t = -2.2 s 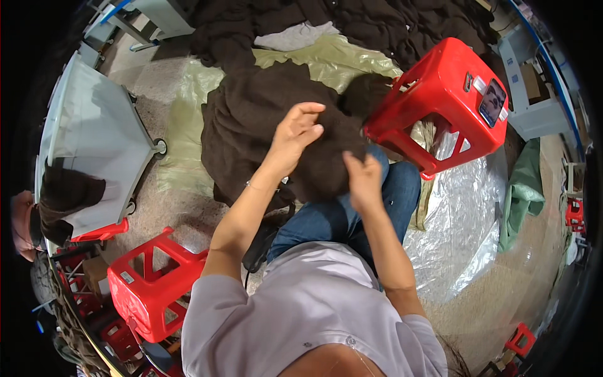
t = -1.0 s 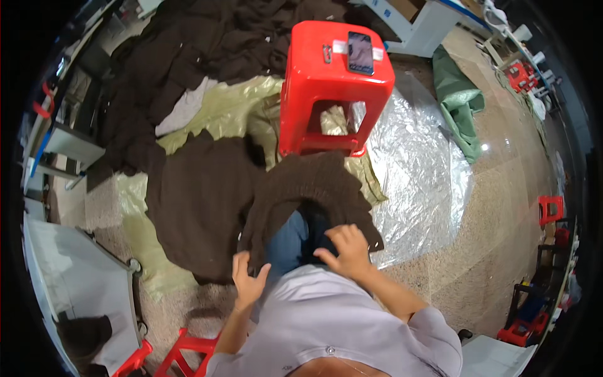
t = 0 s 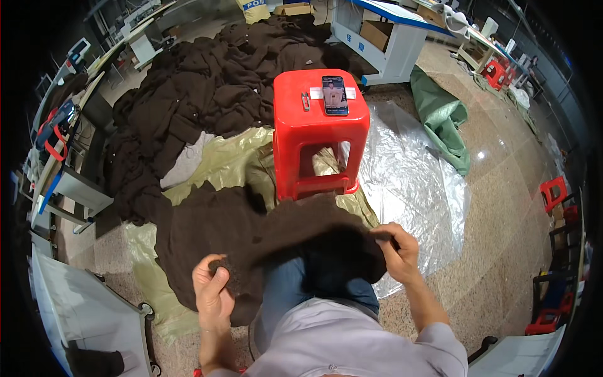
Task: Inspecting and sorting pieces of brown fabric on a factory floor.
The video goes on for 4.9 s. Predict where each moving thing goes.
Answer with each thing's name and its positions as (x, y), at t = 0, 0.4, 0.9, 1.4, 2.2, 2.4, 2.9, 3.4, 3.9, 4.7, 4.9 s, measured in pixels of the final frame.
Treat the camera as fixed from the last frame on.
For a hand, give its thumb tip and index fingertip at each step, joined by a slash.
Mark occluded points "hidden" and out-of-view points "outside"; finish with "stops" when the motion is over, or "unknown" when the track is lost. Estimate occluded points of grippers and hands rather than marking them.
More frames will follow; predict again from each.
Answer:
left hand: (223, 269)/(223, 259) (303, 259)/(304, 248) (284, 258)/(284, 252) (289, 259)/(288, 254) (286, 263)/(289, 258) (285, 263)/(287, 256) (289, 266)/(288, 261) (288, 259)/(287, 249) (278, 258)/(277, 258) (284, 265)/(283, 258) (281, 260)/(283, 254)
right hand: (377, 239)/(373, 231) (298, 307)/(285, 298) (296, 281)/(293, 273) (298, 278)/(292, 268) (299, 276)/(295, 267) (298, 270)/(293, 264) (299, 269)/(299, 260) (298, 257)/(301, 254) (308, 248)/(308, 228) (292, 261)/(301, 263) (289, 263)/(299, 264)

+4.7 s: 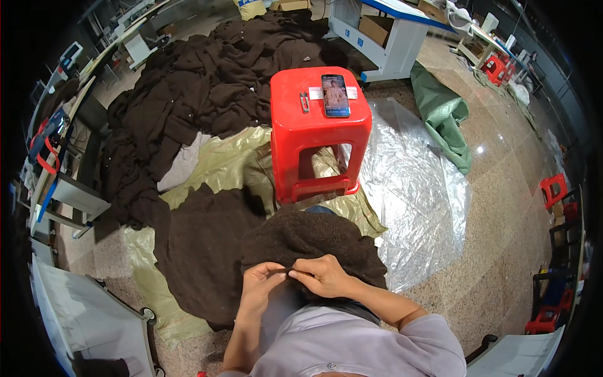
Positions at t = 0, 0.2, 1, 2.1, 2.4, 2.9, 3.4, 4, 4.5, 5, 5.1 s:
left hand: (286, 276)/(285, 270) (282, 271)/(284, 265) (258, 269)/(260, 264) (294, 271)/(290, 264) (294, 277)/(291, 271) (289, 271)/(289, 266) (264, 267)/(264, 264) (282, 271)/(280, 265) (288, 268)/(287, 260) (279, 275)/(280, 268) (282, 265)/(284, 256)
right hand: (294, 274)/(303, 275) (291, 277)/(301, 276) (331, 264)/(330, 257) (304, 275)/(302, 269) (305, 278)/(299, 265) (300, 275)/(306, 272) (317, 252)/(317, 245) (297, 272)/(299, 269) (292, 271)/(298, 271) (297, 294)/(298, 289) (300, 285)/(301, 279)

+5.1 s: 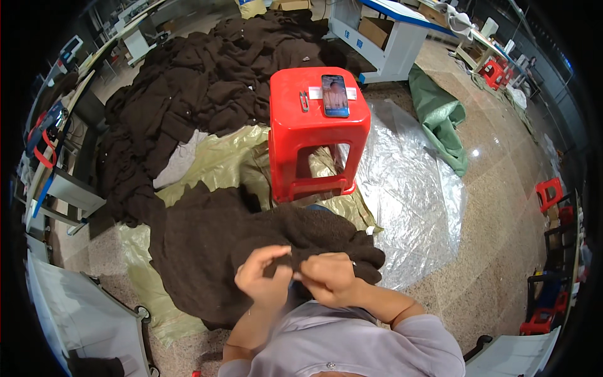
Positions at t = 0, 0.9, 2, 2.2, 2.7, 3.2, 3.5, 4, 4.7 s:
left hand: (281, 262)/(284, 253) (255, 256)/(259, 250) (285, 263)/(287, 262) (288, 268)/(286, 264) (290, 270)/(288, 267) (273, 270)/(273, 264) (274, 279)/(269, 273) (285, 274)/(283, 268) (280, 265)/(281, 258)
right hand: (300, 283)/(301, 277) (357, 247)/(347, 232) (303, 278)/(296, 271) (303, 274)/(297, 268) (301, 279)/(304, 274) (317, 254)/(314, 245) (290, 280)/(286, 261) (288, 275)/(295, 271) (287, 273)/(289, 270)

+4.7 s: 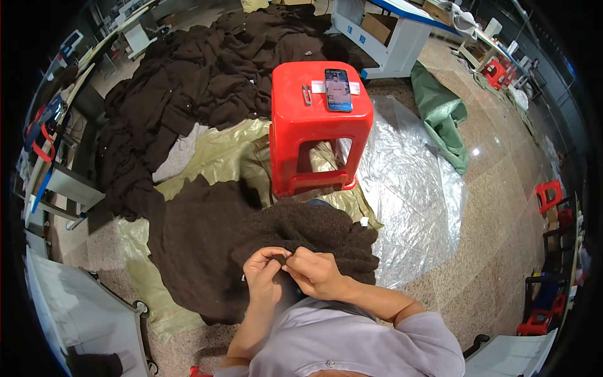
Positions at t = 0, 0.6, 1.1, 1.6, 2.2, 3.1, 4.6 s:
dark brown knit cardigan: (194, 245) (194, 245) (194, 245) (194, 245) (194, 245) (194, 245) (212, 241)
left hand: (281, 260)/(282, 253) (244, 259)/(246, 252) (271, 255)/(273, 250) (284, 261)/(284, 256) (289, 265)/(286, 263) (287, 293)/(289, 251) (237, 280)/(224, 259)
right hand: (288, 268)/(291, 265) (347, 247)/(340, 235) (331, 260)/(324, 253) (302, 271)/(295, 266) (299, 273)/(300, 268) (320, 281)/(308, 272) (308, 270)/(308, 269)

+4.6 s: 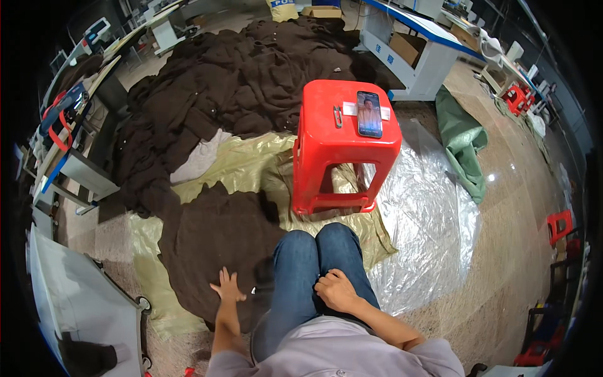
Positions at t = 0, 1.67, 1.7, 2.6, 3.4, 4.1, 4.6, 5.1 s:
dark brown knit cardigan: (221, 254) (331, 284) (329, 282) (324, 277) (319, 279) (325, 283) (346, 289) (343, 280)
left hand: (243, 294)/(232, 273) (267, 289)/(266, 269) (272, 284)/(269, 267) (258, 285)/(253, 278) (228, 290)/(227, 289) (229, 299)/(227, 293) (258, 298)/(258, 289) (284, 294)/(283, 286)
right hand: (318, 292)/(318, 291) (410, 197)/(402, 201) (399, 206)/(395, 207) (380, 280)/(374, 268) (366, 295)/(377, 283) (416, 276)/(418, 268) (439, 264)/(442, 251) (306, 313)/(299, 309)

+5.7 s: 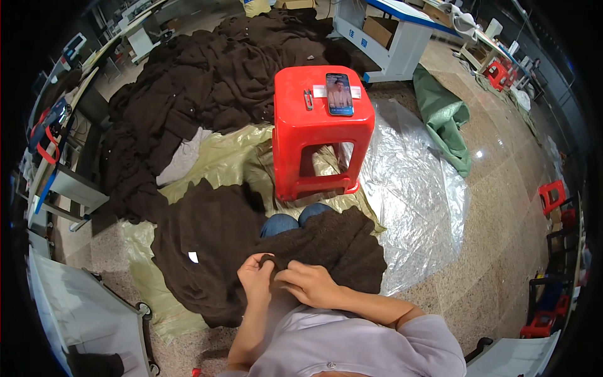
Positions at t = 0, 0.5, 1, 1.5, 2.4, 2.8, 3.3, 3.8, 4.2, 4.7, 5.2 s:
dark brown knit cardigan: (325, 253) (323, 253) (322, 249) (324, 249) (313, 258) (312, 255) (319, 247) (319, 246) (311, 254) (312, 255) (319, 248)
left hand: (271, 260)/(270, 256) (279, 275)/(281, 271) (284, 280)/(284, 274) (285, 270)/(283, 262) (254, 275)/(253, 272) (282, 284)/(277, 276) (289, 284)/(288, 276) (283, 270)/(284, 261) (254, 263)/(252, 257) (253, 262)/(258, 252) (290, 262)/(292, 258)
right hand: (288, 289)/(279, 282) (293, 289)/(287, 279) (295, 284)/(294, 273) (295, 271)/(296, 265) (352, 251)/(346, 243) (338, 267)/(326, 250) (294, 283)/(299, 280) (292, 277)/(299, 276) (320, 271)/(316, 259) (319, 264)/(319, 254) (306, 280)/(299, 271)

